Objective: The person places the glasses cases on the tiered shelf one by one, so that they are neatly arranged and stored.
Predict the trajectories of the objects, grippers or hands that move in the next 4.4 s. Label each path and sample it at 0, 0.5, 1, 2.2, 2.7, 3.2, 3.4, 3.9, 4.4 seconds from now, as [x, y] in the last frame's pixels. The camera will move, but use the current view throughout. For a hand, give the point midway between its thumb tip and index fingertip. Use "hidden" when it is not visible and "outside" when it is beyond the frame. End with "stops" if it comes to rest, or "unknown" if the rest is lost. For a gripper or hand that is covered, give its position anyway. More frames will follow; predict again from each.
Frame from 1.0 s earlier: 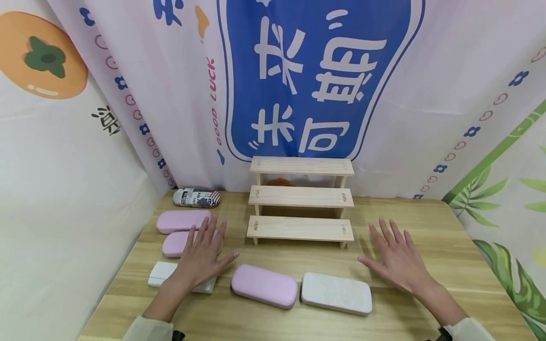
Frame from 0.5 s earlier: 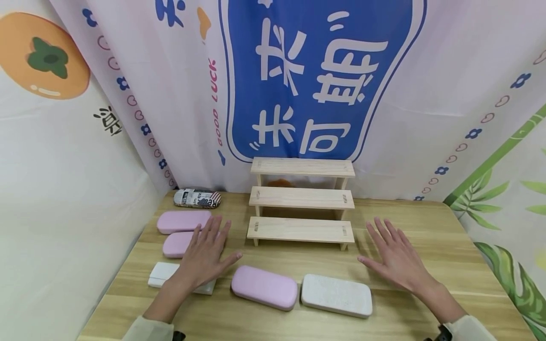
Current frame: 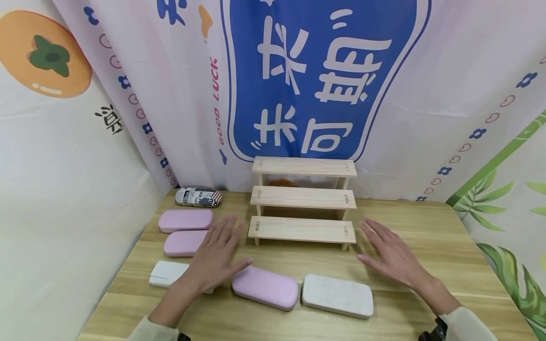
left hand: [241, 240] [255, 248] [273, 254] [312, 270] [323, 284] [321, 291] [320, 293] stops
right hand: [352, 239] [345, 240] [340, 238] stops

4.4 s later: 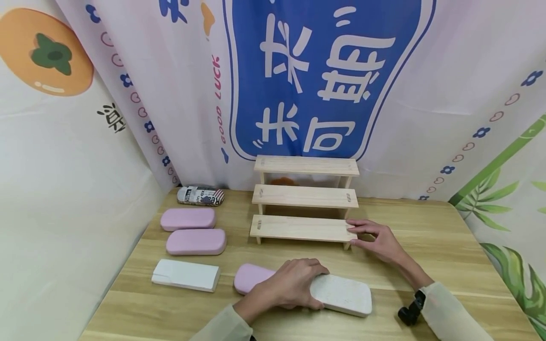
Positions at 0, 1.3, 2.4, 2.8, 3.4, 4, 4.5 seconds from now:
off-white rounded glasses case: [337, 294] [328, 250] [328, 197] [329, 182] [333, 169] [334, 166] [336, 165]
left hand: [319, 289] [307, 247] [307, 198] [309, 183] [313, 171] [316, 166] [316, 165]

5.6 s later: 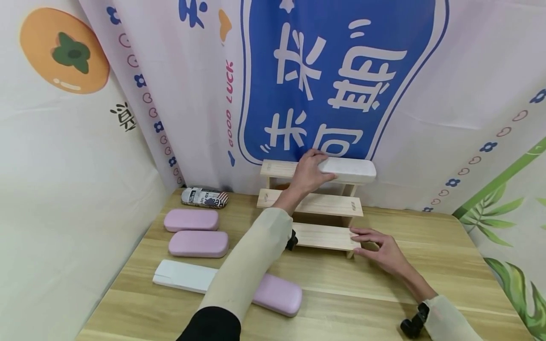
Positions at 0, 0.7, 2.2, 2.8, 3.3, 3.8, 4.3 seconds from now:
left hand: [325, 167] [327, 166] [311, 188] [295, 217] [282, 236] [269, 249] [259, 263]

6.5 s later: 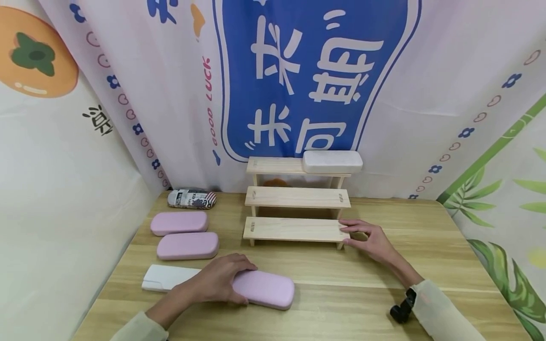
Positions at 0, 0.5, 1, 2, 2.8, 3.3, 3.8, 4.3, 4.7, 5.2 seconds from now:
pink glasses case: [261, 288] [261, 283] [261, 271] [261, 237] [267, 212] [269, 195] [269, 183] [271, 171] [271, 168] [270, 166]
left hand: [246, 284] [246, 279] [246, 269] [246, 237] [250, 212] [252, 196] [252, 182] [254, 172] [256, 168] [255, 164]

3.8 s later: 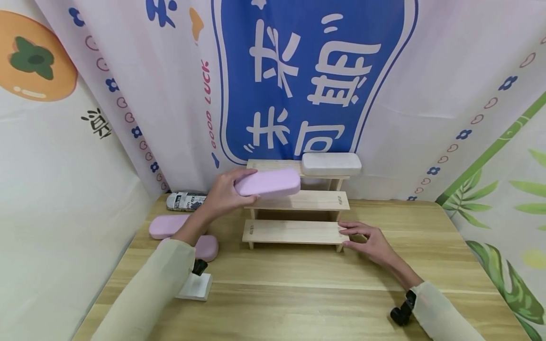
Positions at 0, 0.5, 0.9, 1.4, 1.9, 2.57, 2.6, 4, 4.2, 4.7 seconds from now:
pink glasses case: [268, 185] [270, 173] [270, 170] [269, 168] [271, 165] stops
left hand: [251, 185] [253, 174] [254, 170] [254, 167] [254, 164] [255, 162] [255, 162] [244, 166] [242, 169] [239, 182]

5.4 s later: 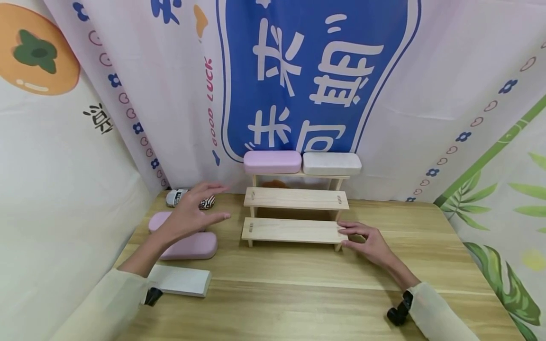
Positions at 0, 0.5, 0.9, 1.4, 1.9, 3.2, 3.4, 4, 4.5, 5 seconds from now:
white rectangular glasses case: [176, 280] [176, 280] [176, 280] [176, 280] [176, 280] [178, 279] [178, 278] [180, 278] [184, 276] [192, 271]
left hand: [223, 203] [211, 224] [200, 238] [193, 254] [187, 267] [175, 281] [175, 281] [176, 281] [180, 278] [187, 272]

